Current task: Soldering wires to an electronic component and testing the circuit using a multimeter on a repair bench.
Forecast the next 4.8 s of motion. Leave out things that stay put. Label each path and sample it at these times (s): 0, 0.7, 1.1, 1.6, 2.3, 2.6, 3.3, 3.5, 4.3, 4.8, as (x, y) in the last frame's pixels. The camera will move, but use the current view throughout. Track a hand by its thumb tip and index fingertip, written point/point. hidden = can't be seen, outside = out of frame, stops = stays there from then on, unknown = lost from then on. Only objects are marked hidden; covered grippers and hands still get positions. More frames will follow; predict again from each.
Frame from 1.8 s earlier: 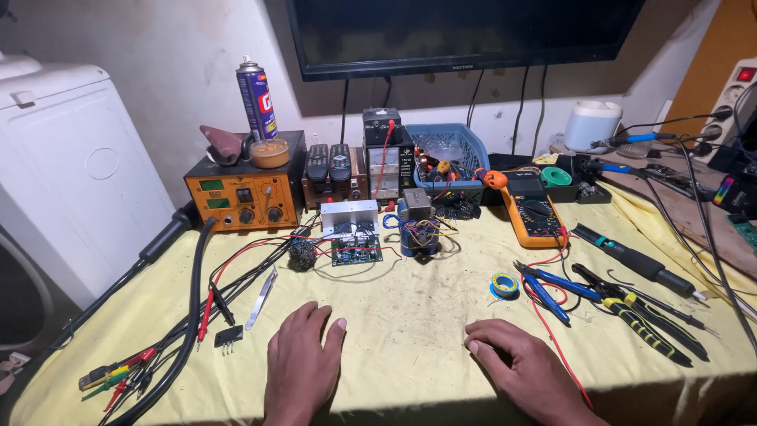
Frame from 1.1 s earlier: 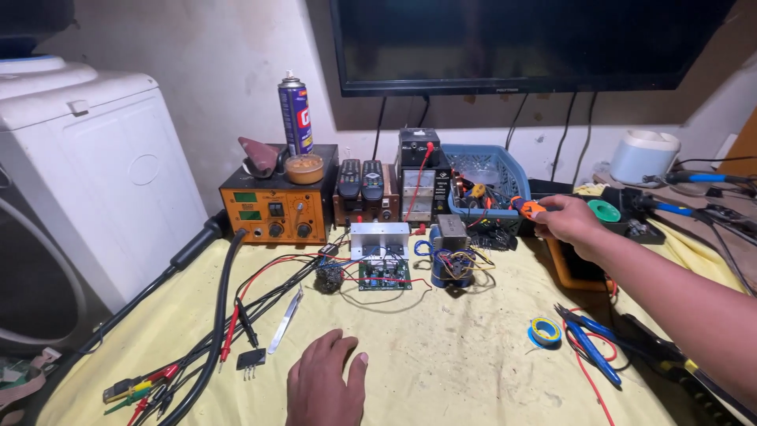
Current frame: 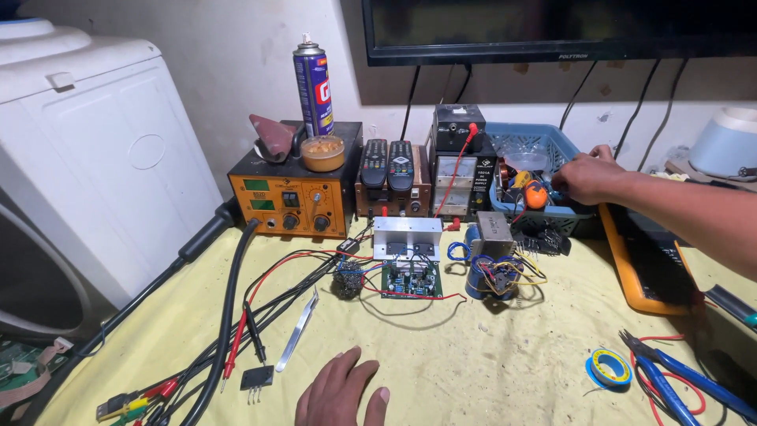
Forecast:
toothbrush: hidden hidden hidden hidden hidden hidden hidden (603, 149) (564, 357) outside
right hand: (558, 189)/(567, 201) (555, 195)/(549, 189) (559, 192)/(543, 189) (549, 189)/(550, 189) (554, 199)/(544, 188) (550, 199)/(541, 182) (589, 167)/(590, 166) (627, 161)/(623, 145) (607, 374)/(561, 348) outside

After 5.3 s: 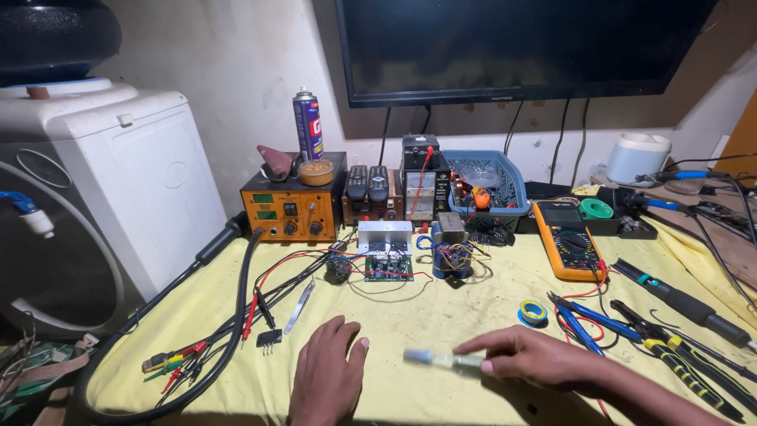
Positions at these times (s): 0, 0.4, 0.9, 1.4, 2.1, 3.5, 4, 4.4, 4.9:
toothbrush: (455, 360) (429, 368) (405, 300) (370, 332) (420, 379) (499, 325) (505, 361) (524, 386) (486, 369)
left hand: (362, 340)/(358, 327) (357, 331)/(354, 321) (335, 316)/(327, 300) (309, 315)/(306, 296) (332, 313)/(341, 316) (344, 326)/(344, 324) stops
right hand: (482, 368)/(455, 356) (460, 367)/(434, 362) (428, 303)/(409, 295) (395, 335)/(370, 329) (452, 382)/(426, 371) (531, 339)/(504, 322) (539, 372)/(508, 358) (561, 390)/(529, 383) (523, 382)/(491, 366)

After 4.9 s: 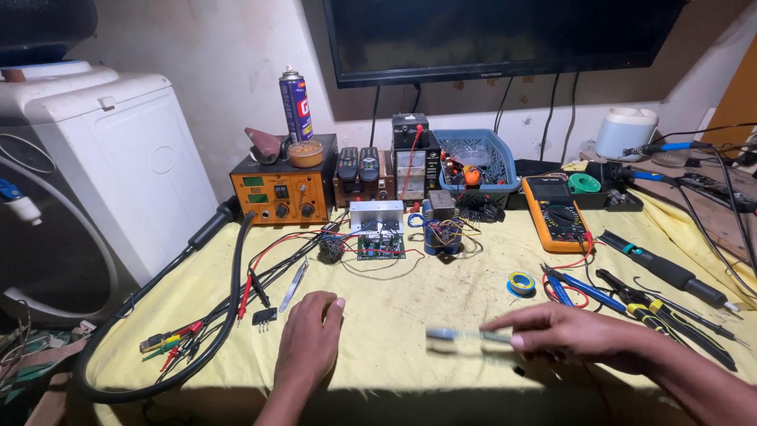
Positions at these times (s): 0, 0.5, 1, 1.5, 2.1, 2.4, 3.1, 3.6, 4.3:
toothbrush: (477, 336) (524, 236) hidden hidden hidden hidden hidden hidden hidden
left hand: (338, 300)/(339, 301) (338, 300)/(340, 303) (337, 299)/(340, 302) (335, 300)/(339, 305) (337, 303)/(338, 306) (336, 303)/(338, 305) (340, 309)/(339, 308) (346, 293)/(334, 294) (352, 296)/(340, 277)
right hand: (512, 345)/(481, 334) (551, 261)/(538, 249) (519, 173)/(519, 161) (503, 246)/(503, 227) (484, 338)/(470, 333) (484, 337)/(470, 334) (485, 337)/(471, 336) (482, 338)/(469, 337) (470, 343)/(462, 343)

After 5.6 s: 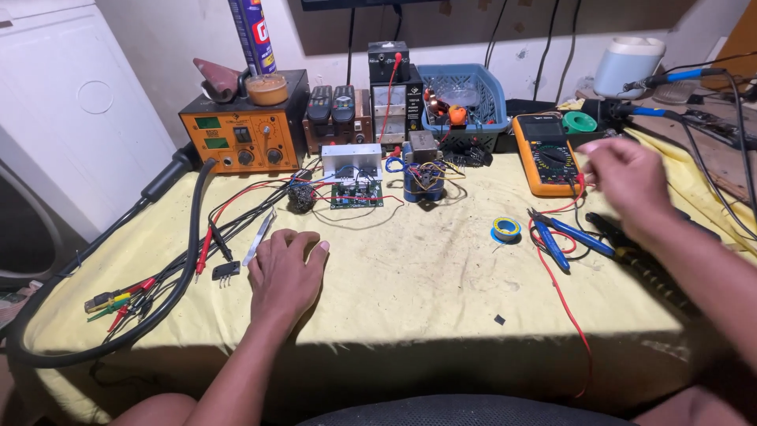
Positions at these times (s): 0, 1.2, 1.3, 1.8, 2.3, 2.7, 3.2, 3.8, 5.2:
small potentiometer: hidden hidden hidden (509, 183) (421, 258) (415, 264) (417, 262) (414, 269) (413, 270)
left hand: (322, 245)/(320, 243) (326, 236)/(326, 236) (325, 238)/(325, 239) (333, 243)/(324, 236) (417, 258)/(421, 247) (413, 260)/(419, 252) (413, 268)/(414, 256) (417, 277)/(418, 264) (408, 266)/(410, 262)
right hand: (586, 154)/(576, 156) (620, 131)/(620, 139) (619, 130)/(619, 135) (510, 194)/(511, 196) (425, 261)/(423, 259) (418, 267)/(414, 263) (424, 261)/(418, 254) (418, 270)/(417, 255) (416, 276)/(416, 262)

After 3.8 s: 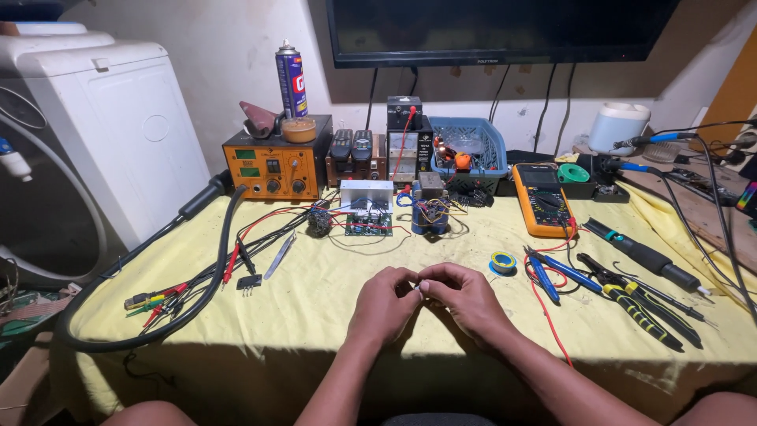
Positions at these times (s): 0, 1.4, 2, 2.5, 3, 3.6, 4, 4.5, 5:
left hand: (419, 292)/(420, 281) (411, 280)/(413, 278) (410, 290)/(413, 282) (412, 293)/(410, 277) (389, 283)/(401, 274) (404, 285)/(411, 279) (410, 285)/(409, 273) stops
right hand: (419, 285)/(419, 273) (417, 291)/(418, 279) (420, 295)/(416, 283) (425, 290)/(419, 280) (434, 277)/(424, 270) stops

